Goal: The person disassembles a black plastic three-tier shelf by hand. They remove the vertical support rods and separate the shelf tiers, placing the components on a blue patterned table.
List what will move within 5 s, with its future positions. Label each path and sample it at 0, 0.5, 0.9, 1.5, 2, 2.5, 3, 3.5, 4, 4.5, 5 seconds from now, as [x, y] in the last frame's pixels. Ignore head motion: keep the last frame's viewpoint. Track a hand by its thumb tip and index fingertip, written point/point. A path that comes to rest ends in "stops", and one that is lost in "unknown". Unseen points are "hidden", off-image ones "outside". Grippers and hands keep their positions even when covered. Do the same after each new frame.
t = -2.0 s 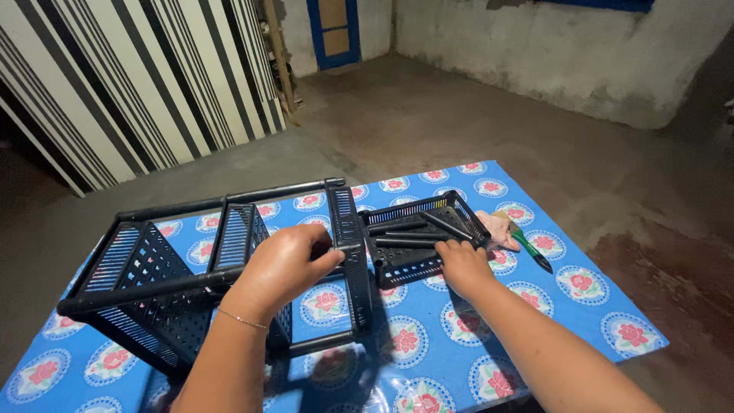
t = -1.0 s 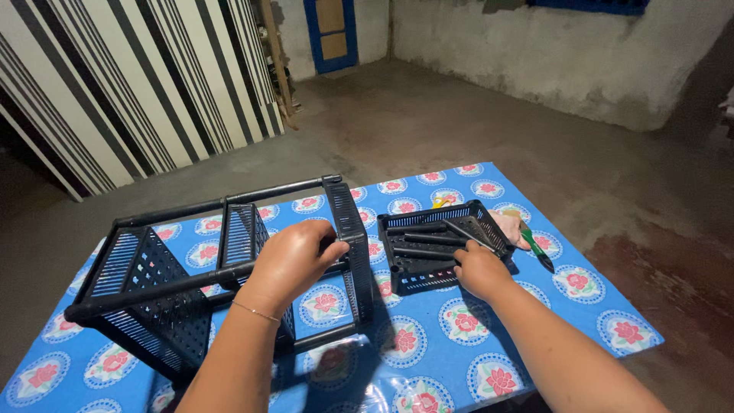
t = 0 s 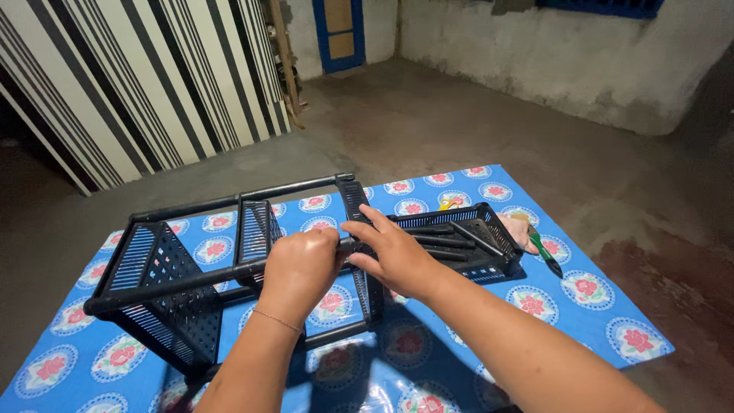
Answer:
black plastic shelf frame: [235, 275] [237, 275] [237, 272] [235, 270] [247, 267] [263, 292] [268, 291] [279, 287] [282, 287] stops
black perforated shelf tray: [364, 252] [365, 253] [366, 253] [365, 252] [378, 260] [382, 281] stops
black support rod: [335, 335] [336, 335] [334, 335] [332, 334] [337, 339] [326, 367] stops
left hand: [344, 251]/[330, 248] [344, 251]/[328, 251] [336, 256]/[325, 254] [337, 257]/[323, 255] [361, 263]/[332, 285] [327, 222]/[321, 203] [319, 210]/[318, 205] stops
right hand: [354, 260]/[346, 225] [355, 262]/[346, 230] [359, 262]/[352, 231] [360, 264]/[353, 231] [359, 210]/[363, 180] [352, 228]/[351, 201] [353, 226]/[355, 215] [353, 219]/[355, 210] [359, 216]/[359, 211] [377, 200]/[378, 198] [376, 208]/[374, 197]

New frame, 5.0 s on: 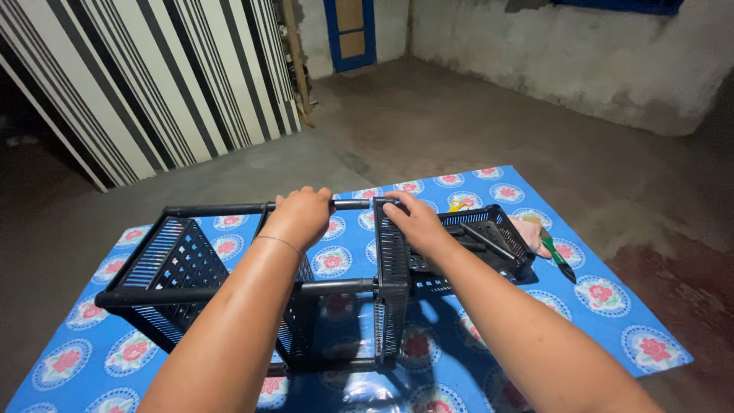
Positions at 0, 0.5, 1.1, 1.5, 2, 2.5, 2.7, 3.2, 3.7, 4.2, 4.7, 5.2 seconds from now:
black plastic shelf frame: [292, 287] [280, 291] [266, 269] [265, 287] [283, 281] [270, 271] [270, 271] [270, 274] [272, 276] [268, 277] stops
black perforated shelf tray: [392, 280] [393, 281] [389, 277] [390, 269] [386, 268] [376, 279] [376, 279] [378, 258] stops
black support rod: [335, 366] [336, 368] [338, 372] [350, 377] [340, 352] [321, 322] [321, 322] [323, 310] stops
left hand: [331, 208]/[326, 203] [333, 200]/[323, 185] [340, 295]/[327, 275] [335, 217]/[323, 207] [332, 208]/[338, 178] [350, 257]/[344, 247] [347, 293]/[338, 292] [365, 312]/[356, 314] [371, 310]/[366, 311] [366, 309]/[361, 302] [361, 312]/[354, 301] [374, 351]/[361, 347]
right hand: [386, 209]/[384, 198] [406, 259]/[397, 234] [403, 309]/[395, 257] [411, 292]/[404, 266] [404, 301]/[399, 287] [395, 308]/[391, 282] [390, 303]/[392, 270] [370, 327]/[361, 286] [370, 314]/[368, 288] [380, 320]/[378, 295] [382, 316]/[382, 287] [381, 309]/[382, 259]

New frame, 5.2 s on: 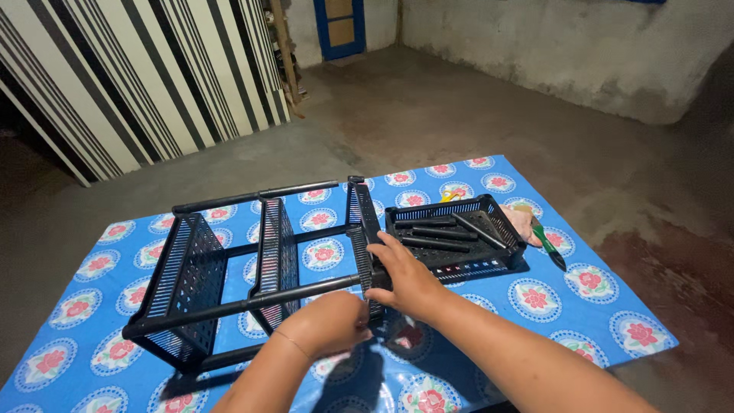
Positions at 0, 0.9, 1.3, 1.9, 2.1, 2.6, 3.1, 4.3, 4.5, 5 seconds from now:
black plastic shelf frame: [255, 273] [251, 272] [244, 286] [234, 290] [234, 290] [234, 290] [234, 290] [226, 284] [222, 283] [204, 290]
black basket tray holding rods: [453, 237] [453, 237] [453, 237] [453, 237] [453, 237] [456, 235] [469, 232] [474, 235] stops
black perforated shelf tray: [367, 247] [368, 246] [370, 245] [367, 235] [361, 241] [348, 246] [373, 254] stops
black support rod: [307, 290] [307, 290] [307, 290] [307, 290] [307, 290] [307, 290] [307, 290] [318, 296] [308, 291] [301, 269]
black support rod: [329, 338] [329, 338] [329, 338] [329, 338] [329, 338] [329, 338] [329, 338] [329, 338] [329, 338] [313, 342]
left hand: [365, 339]/[352, 335] [359, 325]/[365, 316] [364, 331]/[364, 321] [343, 277]/[352, 279] [328, 275]/[342, 275] [325, 279]/[329, 269] [346, 287]/[351, 293] [311, 314]/[303, 304] [301, 311]/[295, 298] [297, 288]/[293, 271]
right hand: [371, 297]/[371, 248] [369, 301]/[366, 251] [379, 282]/[378, 247] [408, 252]/[413, 235] [402, 259]/[404, 240] [438, 265]/[441, 255] [460, 255]/[469, 255] [360, 291]/[345, 265] [351, 302]/[335, 273] [343, 302]/[339, 243]

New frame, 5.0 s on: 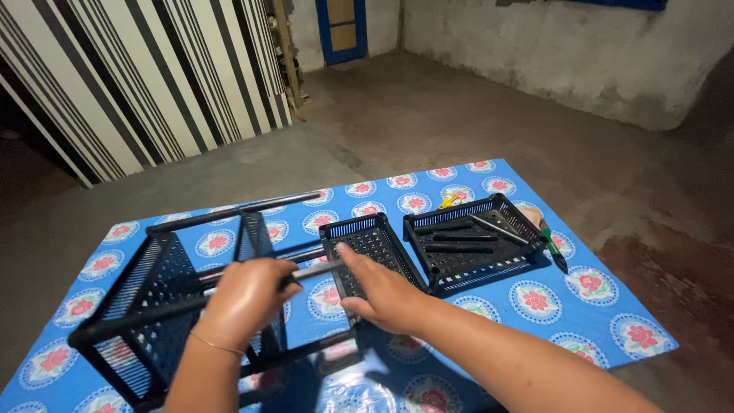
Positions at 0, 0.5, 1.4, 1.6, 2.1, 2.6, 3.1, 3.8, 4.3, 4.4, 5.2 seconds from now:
black plastic shelf frame: [206, 293] [188, 277] [269, 267] [269, 267] [262, 269] [267, 263] stops
black perforated shelf tray: [373, 259] [373, 274] stops
black support rod: [304, 273] [286, 228] [367, 255] [361, 261] [349, 271] [354, 275] [355, 275] [355, 273] [354, 271] [361, 267] [446, 235]
black support rod: [315, 346] [314, 307] [373, 308] stops
left hand: [299, 292]/[295, 274] [273, 253]/[265, 238] [357, 273]/[360, 249] [358, 281]/[356, 240] [327, 309]/[318, 244] [326, 299]/[330, 259] [327, 297]/[331, 259] [326, 299]/[331, 263] [325, 298]/[330, 263] [324, 299]/[328, 263] [322, 278]/[316, 257]
right hand: [345, 306]/[341, 247] [400, 333]/[377, 322] [400, 258]/[387, 235] [378, 277]/[368, 247] [373, 277]/[369, 256] [358, 286]/[378, 268] [353, 282]/[382, 274] [355, 284]/[383, 270] [360, 284]/[387, 266] [367, 276]/[392, 265] [443, 246]/[450, 226]

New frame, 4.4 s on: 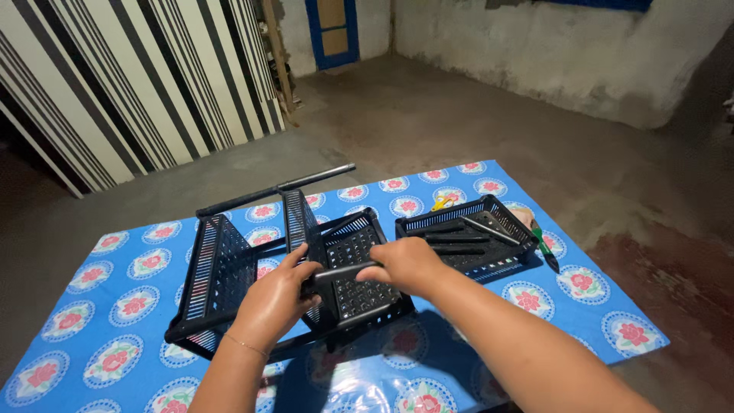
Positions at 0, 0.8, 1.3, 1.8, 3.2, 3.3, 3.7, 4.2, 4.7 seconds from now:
black plastic shelf frame: [257, 270] [254, 268] [254, 266] [258, 272] [264, 273] [265, 274] [267, 278] [252, 262] [268, 238]
black support rod: [353, 271] [437, 236] [447, 243] [447, 243] hidden hidden hidden hidden hidden
black support rod: [365, 315] [365, 315] [361, 294] [364, 313] [434, 243] [431, 242] [437, 240] hidden hidden
left hand: [317, 303]/[320, 268] [314, 283]/[308, 262] [298, 262]/[292, 249] [307, 264]/[302, 255] [319, 275]/[308, 266] [316, 274]/[303, 269] [307, 242]/[281, 222] [307, 252]/[276, 213] [335, 267]/[317, 242]
right hand: [359, 280]/[384, 267] [434, 247]/[441, 228] [378, 296]/[384, 276] [371, 323]/[394, 305] [445, 250]/[444, 238] [440, 257]/[439, 241] [420, 276]/[418, 256] [408, 274]/[404, 253] [392, 260]/[389, 238]

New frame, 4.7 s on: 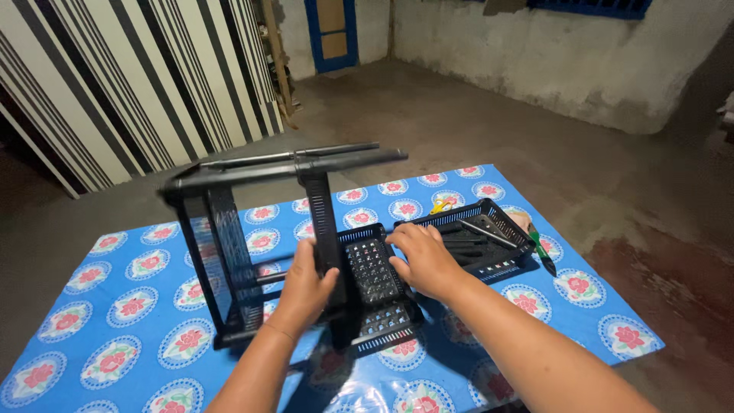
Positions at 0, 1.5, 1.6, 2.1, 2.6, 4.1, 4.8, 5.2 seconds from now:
black plastic shelf frame: [270, 241] [303, 252] [304, 252] [316, 245] [312, 246] [304, 255] [305, 243] [306, 243]
left hand: [335, 271]/[318, 245] [372, 301]/[351, 291] [367, 279]/[350, 269] [371, 267]/[356, 235] [369, 264]/[348, 260] [368, 262]/[340, 262] [363, 268]/[342, 263] [362, 268]/[339, 263]
right hand: [392, 264]/[389, 242] [379, 250]/[378, 221] [377, 253]/[381, 229] [380, 263]/[398, 253] [379, 262]/[399, 254] [375, 261]/[400, 251] [376, 263]/[392, 256] [374, 269]/[400, 251]

